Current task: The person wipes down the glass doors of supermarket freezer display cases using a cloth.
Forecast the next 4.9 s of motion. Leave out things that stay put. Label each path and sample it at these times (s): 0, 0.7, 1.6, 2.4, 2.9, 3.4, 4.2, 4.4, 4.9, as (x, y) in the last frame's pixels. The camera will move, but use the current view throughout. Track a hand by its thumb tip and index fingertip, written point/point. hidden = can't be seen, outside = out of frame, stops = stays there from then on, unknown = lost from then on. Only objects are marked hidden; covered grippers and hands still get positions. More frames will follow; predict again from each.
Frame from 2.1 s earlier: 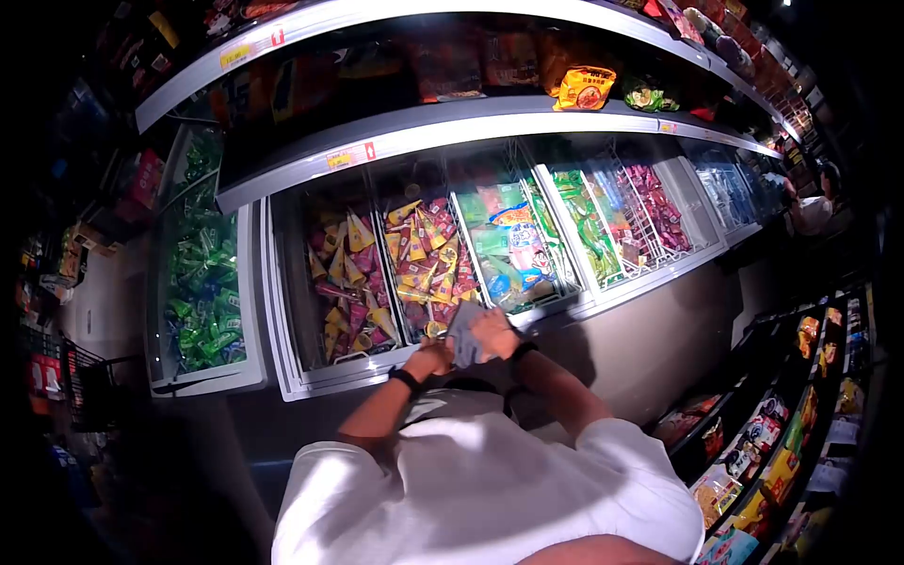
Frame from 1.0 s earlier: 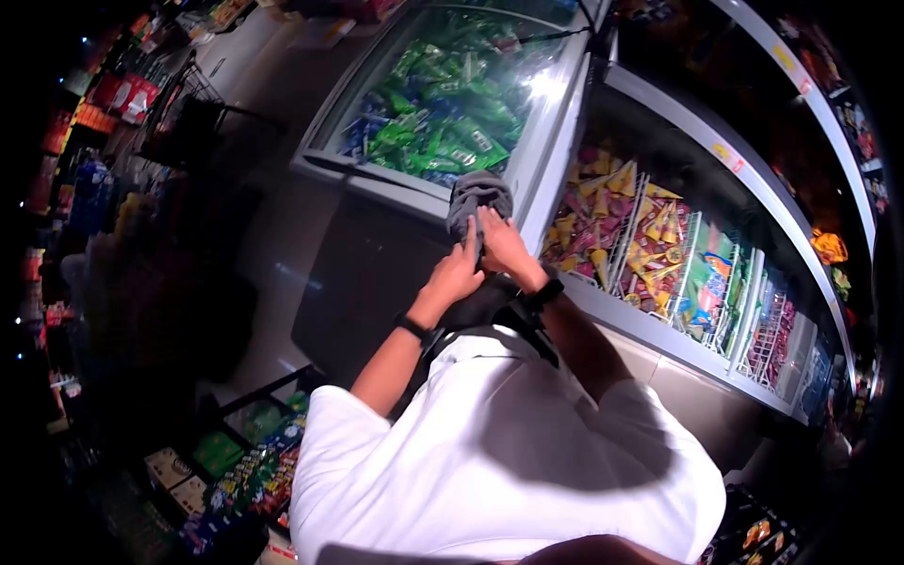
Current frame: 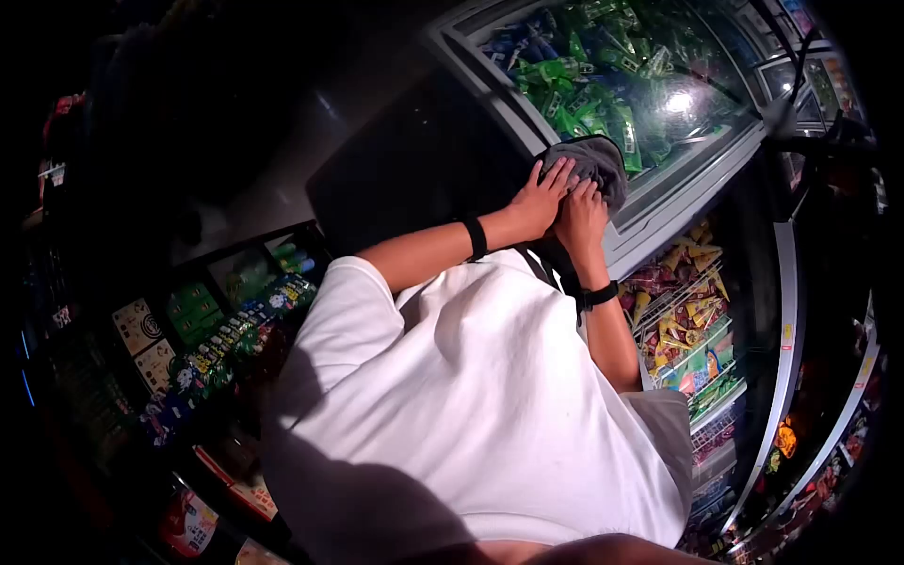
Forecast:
gray cleaning cloth: (586, 169) (452, 26) outside (471, 5) (525, 42) (524, 37) (506, 7) (501, 12) (541, 1)
left hand: (555, 219)/(575, 179) (440, 56)/(441, 30) (475, 5)/outside (423, 9)/(453, 22) (509, 43)/(529, 59) unknown
right hand: (565, 204)/(583, 182) (441, 43)/(450, 31) (479, 6)/outside (430, 17)/(458, 16) (489, 40)/(510, 48) (515, 28)/(527, 34) outside/(505, 5) (483, 11)/(509, 13) outside

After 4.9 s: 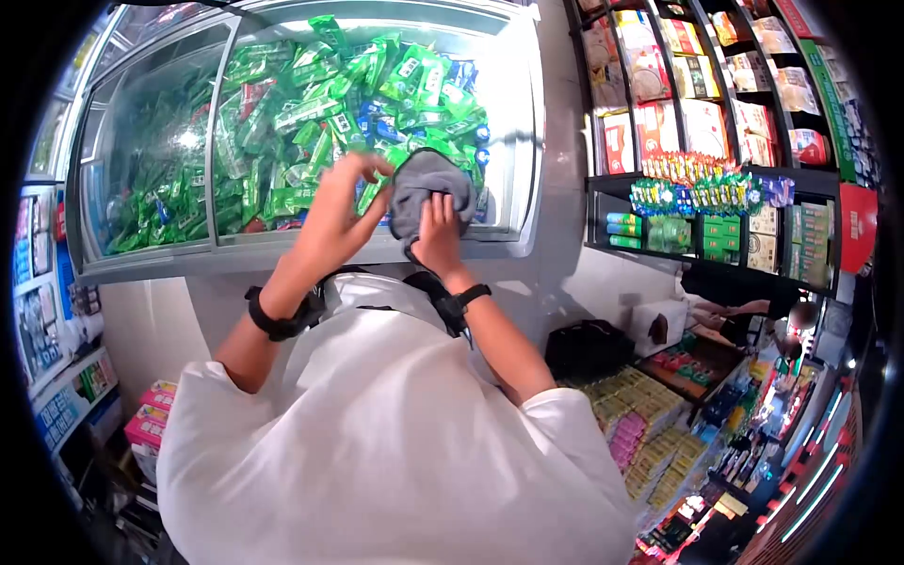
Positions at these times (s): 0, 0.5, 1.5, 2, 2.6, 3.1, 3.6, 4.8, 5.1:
gray cleaning cloth: (431, 198) (399, 165) (407, 192) (431, 163) (480, 187) (481, 191) (516, 198) (411, 168) (419, 158)
left hand: (379, 196)/(387, 169) (401, 209)/(415, 164) (118, 366)/(37, 309) (367, 288)/(396, 198) (675, 363)/(738, 356) (737, 384)/(788, 380) (560, 146)/(567, 111) (388, 244)/(385, 182) unknown
right hand: (421, 233)/(426, 201) (393, 205)/(407, 163) (402, 231)/(400, 190) (400, 200)/(433, 163) (480, 227)/(478, 200) (482, 220)/(472, 196) (524, 229)/(528, 196) (401, 223)/(391, 171) (417, 217)/(402, 163)

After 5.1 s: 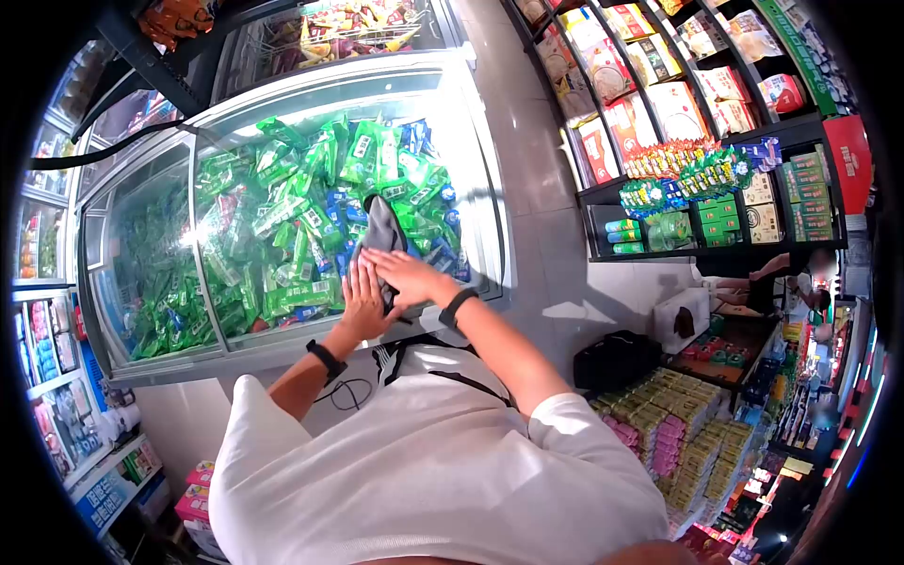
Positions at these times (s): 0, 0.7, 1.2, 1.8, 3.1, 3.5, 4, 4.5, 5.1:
gray cleaning cloth: (381, 247) (407, 265) (393, 209) (368, 129) (354, 341) (314, 318) (223, 258) (244, 222) (310, 320)
right hand: (393, 302)/(366, 257) (407, 317)/(395, 279) (391, 248)/(378, 217) (352, 166)/(348, 127) (331, 372)/(332, 333) (304, 358)/(289, 324) (219, 309)/(214, 271) (233, 257)/(229, 214) (306, 345)/(314, 324)

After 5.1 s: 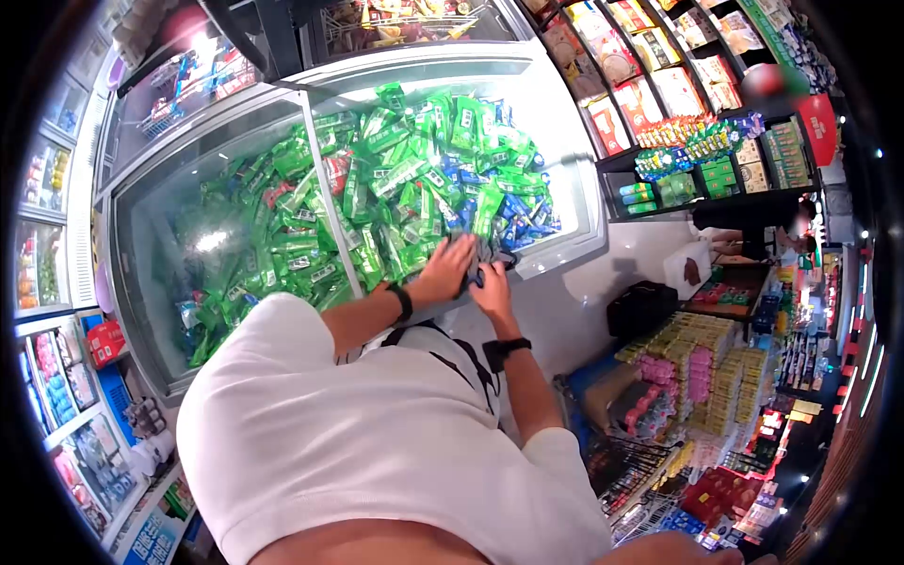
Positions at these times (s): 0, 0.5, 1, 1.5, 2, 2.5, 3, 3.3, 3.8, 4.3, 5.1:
gray cleaning cloth: (480, 260) (440, 190) (365, 180) (386, 258) (387, 307) (405, 285) (429, 220) (463, 170) (393, 185) (370, 133) (394, 180)
left hand: (462, 274)/(472, 246) (428, 188)/(435, 154) (347, 177)/(373, 153) (378, 277)/(394, 249) (385, 333)/(381, 315) (393, 303)/(393, 275) (423, 237)/(423, 205) (450, 175)/(450, 148) (374, 203)/(379, 172) (362, 143)/(358, 127) (388, 189)/(382, 164)
right hand: (473, 286)/(480, 264) (438, 227)/(446, 197) (372, 229)/(379, 215) (398, 306)/(406, 291) (403, 335)/(409, 327) (414, 299)/(427, 292) (442, 238)/(454, 227) (462, 195)/(468, 194) (396, 222)/(404, 223) (372, 163)/(379, 165) (404, 230)/(410, 218)

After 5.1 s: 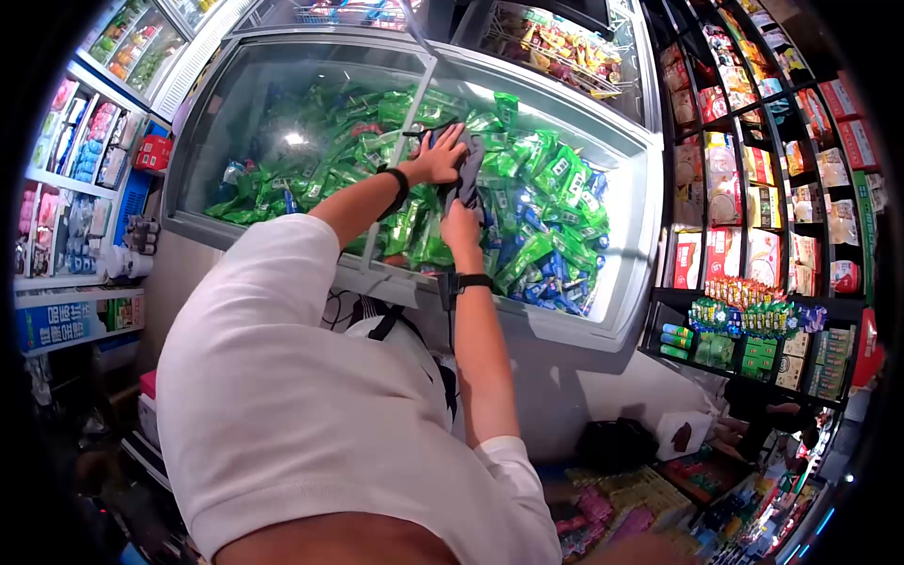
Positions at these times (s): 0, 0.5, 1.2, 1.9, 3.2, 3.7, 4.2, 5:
gray cleaning cloth: (462, 169) (525, 300) (592, 276) (632, 300) (646, 166) (644, 136) (651, 105) (610, 39)
left hand: (453, 174)/(461, 152) (516, 317)/(520, 293) (583, 291)/(589, 271) (626, 312)/(632, 294) (648, 169)/(629, 164) (649, 144)/(634, 139) (654, 117)/(645, 111) (607, 41)/(589, 35)
right hand: (443, 216)/(455, 209) (519, 342)/(526, 343) (590, 310)/(592, 309) (637, 326)/(636, 323) (672, 174)/(660, 161) (666, 148)/(652, 137) (666, 109)/(665, 108) (637, 52)/(625, 45)

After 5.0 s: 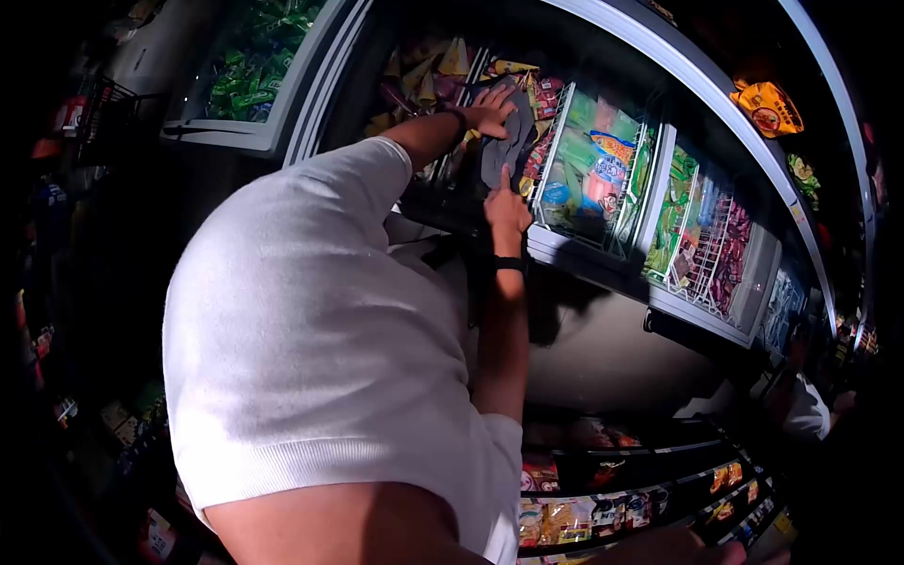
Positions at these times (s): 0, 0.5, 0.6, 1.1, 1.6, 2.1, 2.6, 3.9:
gray cleaning cloth: (508, 136) (596, 120) (611, 127) (643, 166) (644, 241) (653, 249) (668, 172) (652, 256)
left hand: (510, 139)/(513, 108) (600, 113)/(605, 91) (621, 119)/(624, 99) (643, 178)/(654, 162) (624, 247)/(637, 231) (655, 259)/(651, 231) (676, 162)/(668, 137) (643, 285)/(645, 250)
right hand: (496, 192)/(506, 166) (591, 155)/(602, 141) (604, 154)/(614, 144) (625, 178)/(628, 178) (655, 257)/(660, 255) (658, 271)/(663, 267) (655, 260)/(658, 251) (651, 283)/(660, 261)

